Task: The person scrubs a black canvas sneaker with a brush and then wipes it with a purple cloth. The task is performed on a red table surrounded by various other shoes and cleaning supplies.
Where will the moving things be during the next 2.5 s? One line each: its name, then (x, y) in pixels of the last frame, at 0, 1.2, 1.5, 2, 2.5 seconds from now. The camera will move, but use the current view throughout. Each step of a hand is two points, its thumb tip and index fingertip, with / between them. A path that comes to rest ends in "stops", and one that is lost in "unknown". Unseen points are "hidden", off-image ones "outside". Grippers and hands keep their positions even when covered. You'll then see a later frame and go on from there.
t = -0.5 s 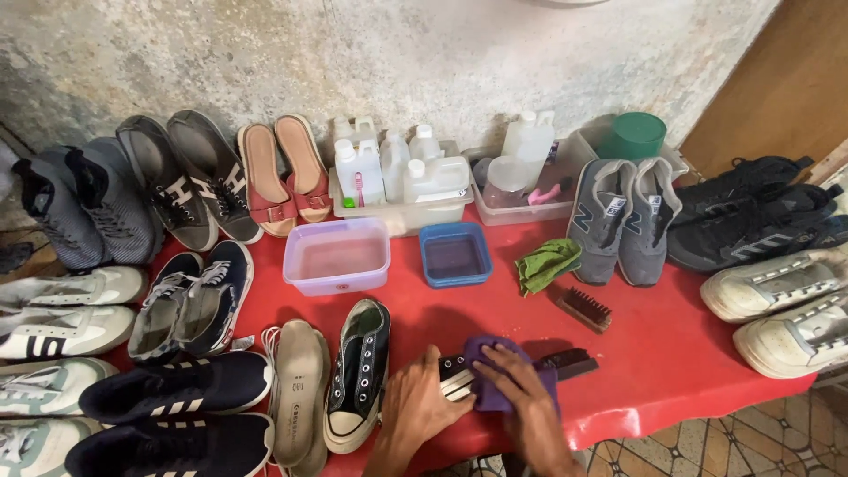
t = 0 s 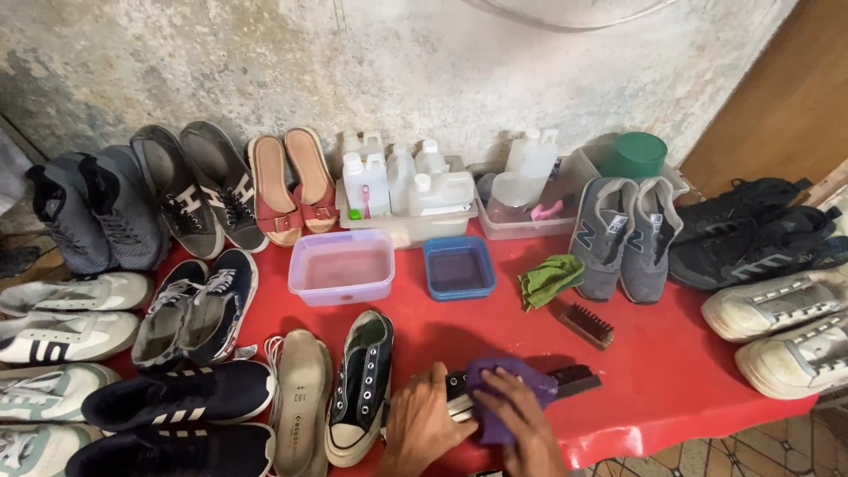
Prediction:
black canvas sneaker with white sole: (460, 396) (458, 400) (461, 397) (462, 411) (462, 419)
purple cloth: (509, 394) (502, 394) (502, 386) (572, 402) (631, 416)
left hand: (473, 419)/(443, 381) (477, 420)/(445, 382) (474, 420)/(441, 377) (471, 427)/(448, 392) (444, 404)/(452, 416)
right hand: (513, 425)/(482, 386) (499, 418)/(482, 387) (502, 391)/(506, 369) unknown

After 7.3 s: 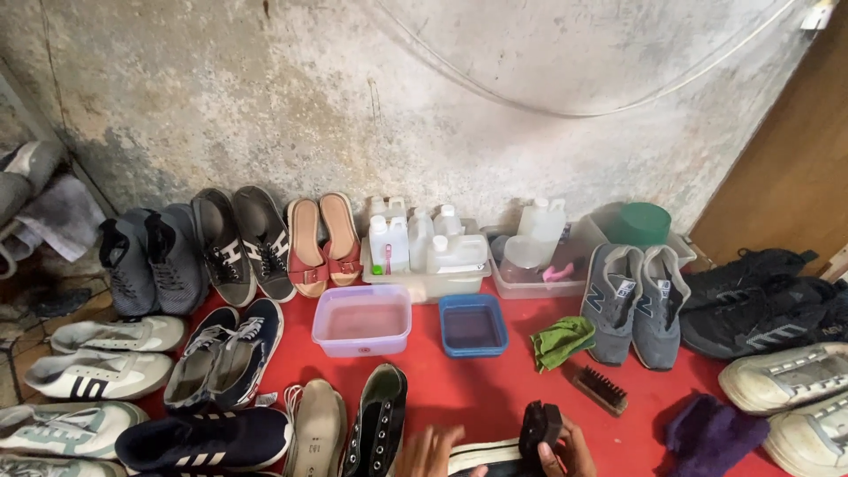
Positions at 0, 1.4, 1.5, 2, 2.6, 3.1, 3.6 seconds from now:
black shoe brush: (539, 431) (526, 444) (522, 442) (523, 430) (502, 445) (518, 447) (526, 449)
left hand: (487, 466)/(457, 425) outside/(467, 452) outside/(464, 457) (483, 473)/(459, 457) stops
right hand: (542, 444)/(550, 413) (510, 454)/(520, 424) (500, 459)/(508, 426) (505, 443)/(511, 414) (495, 458)/(498, 426) (507, 453)/(514, 426) (518, 452)/(525, 426)

